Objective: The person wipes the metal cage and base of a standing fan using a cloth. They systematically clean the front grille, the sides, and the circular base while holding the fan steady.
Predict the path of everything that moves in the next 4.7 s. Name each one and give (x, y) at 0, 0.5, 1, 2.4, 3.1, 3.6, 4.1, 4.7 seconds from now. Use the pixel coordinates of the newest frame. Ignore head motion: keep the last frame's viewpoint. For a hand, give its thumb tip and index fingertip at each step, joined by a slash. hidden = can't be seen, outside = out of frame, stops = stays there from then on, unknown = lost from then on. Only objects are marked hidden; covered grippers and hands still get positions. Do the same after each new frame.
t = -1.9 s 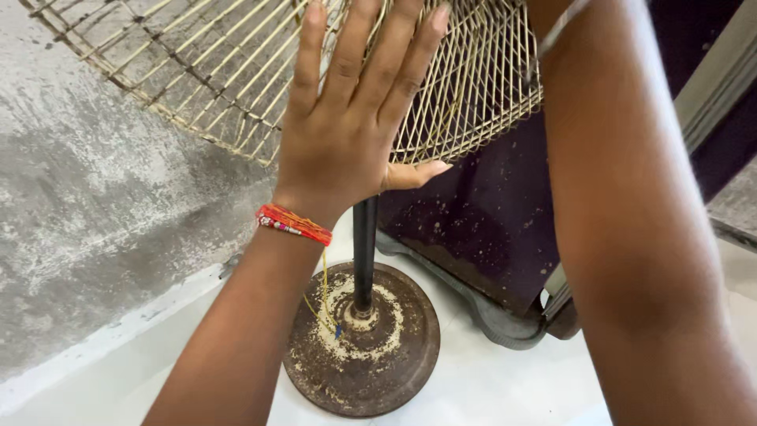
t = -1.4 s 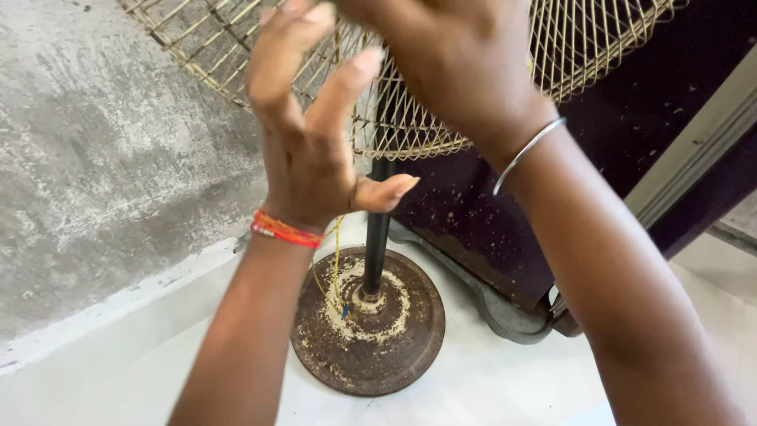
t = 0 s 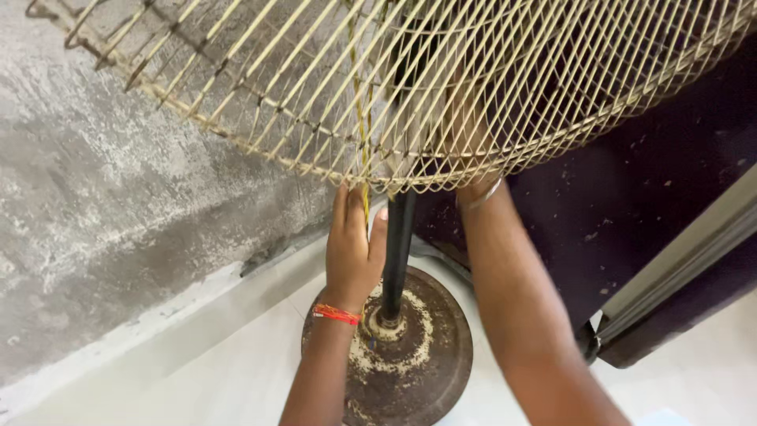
grey-beige cleaning cloth: (405, 214) (398, 224) (410, 233) (393, 371) (404, 372) (463, 408) (442, 424) (455, 424)
yellow twisted power cord: (365, 189) (375, 203) (384, 209) (391, 241) (400, 245) (398, 253) (406, 258) (411, 257)
left hand: (380, 216)/(360, 185) (393, 227)/(368, 187) (401, 226)/(375, 188) (406, 260)/(367, 216) (410, 279)/(381, 240) (406, 286)/(386, 260) (405, 287)/(380, 262) (407, 291)/(379, 270)
right hand: (452, 94)/(472, 70) (414, 160)/(418, 139) (388, 236)/(413, 215) (395, 356)/(404, 331) (413, 392)/(413, 357) (469, 395)/(441, 382) outside outside/(423, 419)

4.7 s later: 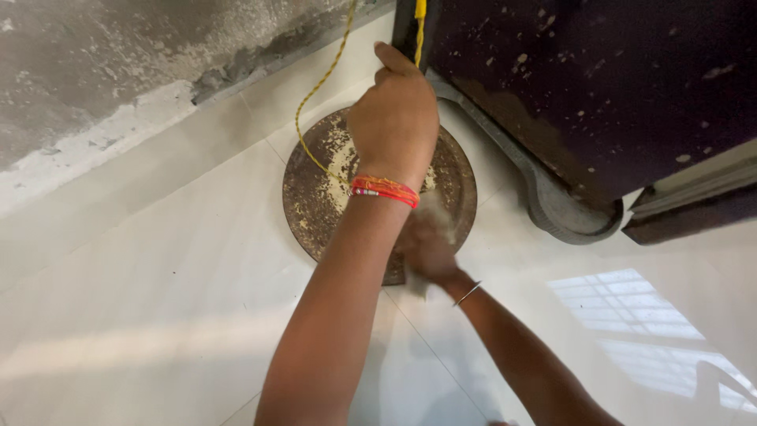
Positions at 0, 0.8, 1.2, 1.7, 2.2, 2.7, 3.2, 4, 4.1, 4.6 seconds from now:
grey-beige cleaning cloth: (429, 234) (450, 209) (395, 224) (356, 137) (330, 227) (369, 223) (416, 157) (430, 157) (431, 157) (440, 158)
yellow twisted power cord: (420, 26) (414, 20) (400, 10) (309, 23) (326, 29) (345, 7) (341, 7) (357, 11) (357, 14) outside
left hand: (406, 82)/(370, 44) (400, 79)/(368, 40) (377, 82)/(355, 43) (288, 84)/(272, 35) (304, 90)/(294, 44) (335, 75)/(323, 34) (334, 62)/(326, 14) (343, 75)/(327, 13) (344, 76)/(328, 12) (346, 63)/(334, 15)
right hand: (404, 245)/(400, 227) (426, 207)/(443, 184) (348, 254)/(346, 225) (308, 148)/(314, 116) (276, 191)/(271, 161) (348, 269)/(336, 247) (395, 123)/(399, 117) (390, 107)/(392, 103) (397, 112)/(399, 109) (415, 138)/(423, 117)

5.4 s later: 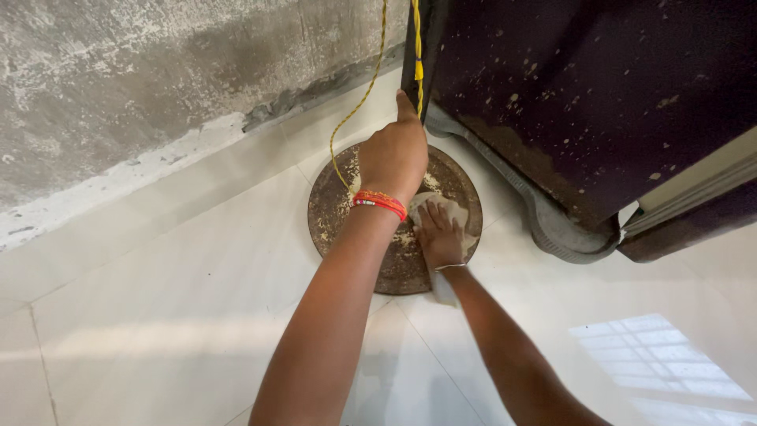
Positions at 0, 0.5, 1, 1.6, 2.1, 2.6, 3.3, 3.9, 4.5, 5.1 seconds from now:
grey-beige cleaning cloth: (444, 225) (446, 226) (409, 253) (396, 271) (418, 259) (439, 240) (441, 247) (406, 269) (444, 246) (450, 240)
yellow twisted power cord: (419, 72) (424, 77) (421, 82) (424, 86) (420, 83) (420, 88) (421, 89) (419, 89) (411, 86) (411, 82)
left hand: (405, 131)/(393, 94) (410, 136)/(398, 94) (410, 142)/(399, 101) (410, 141)/(402, 104) (410, 140)/(401, 104) (410, 145)/(401, 107) (407, 146)/(400, 107) (413, 143)/(401, 111) (413, 137)/(397, 100) (415, 140)/(394, 99)
right hand: (414, 234)/(418, 210) (428, 232)/(429, 211) (370, 280)/(365, 256) (345, 296)/(340, 289) (408, 286)/(405, 287) (420, 242)/(419, 243) (421, 243)/(424, 222) (374, 286)/(374, 260) (425, 229)/(430, 211) (430, 221)/(441, 202)

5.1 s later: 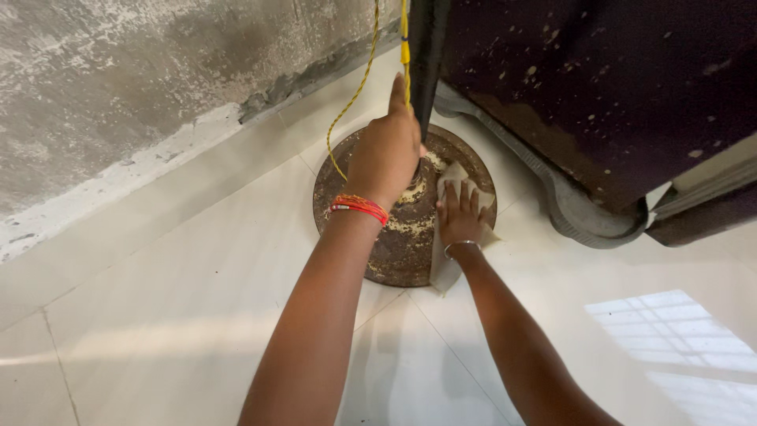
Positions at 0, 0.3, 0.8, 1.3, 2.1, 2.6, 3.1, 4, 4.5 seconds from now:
grey-beige cleaning cloth: (459, 222) (449, 243) (424, 257) (444, 234) (474, 225) (432, 271) (458, 231) (464, 219) (450, 237)
yellow twisted power cord: (406, 54) (398, 54) (400, 63) (405, 59) (399, 59) (400, 73) (400, 62) stops
left hand: (414, 121)/(389, 75) (410, 133)/(385, 79) (411, 127)/(394, 83) (419, 114)/(406, 70) (410, 113)/(396, 66) (413, 128)/(396, 86) (417, 115)/(397, 70) (413, 115)/(392, 68) (407, 125)/(386, 66)
right hand: (438, 204)/(448, 183) (424, 234)/(442, 207) (399, 260)/(395, 234) (422, 214)/(431, 198) (460, 202)/(479, 187) (417, 252)/(445, 233) (444, 210)/(457, 190) (449, 196)/(459, 178) (428, 226)/(444, 200)

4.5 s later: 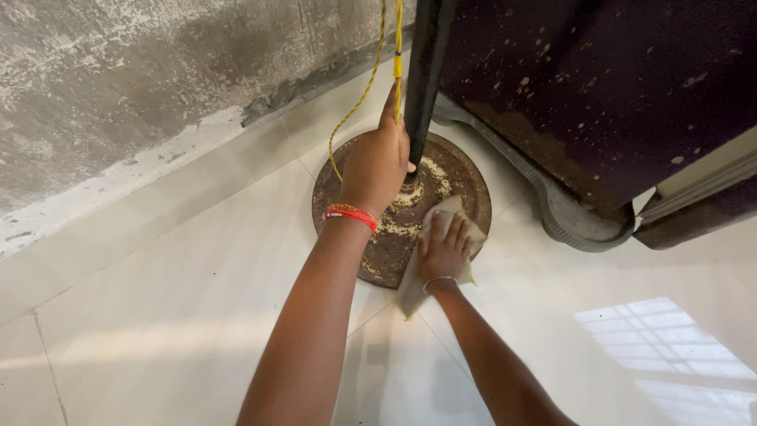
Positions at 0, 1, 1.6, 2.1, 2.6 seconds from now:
grey-beige cleaning cloth: (441, 247) (433, 244) (441, 232) (448, 227) (398, 258)
right hand: (421, 235)/(437, 211) (410, 230)/(421, 207) (427, 209)/(436, 192) (429, 208)/(441, 188) (367, 256)/(369, 229)

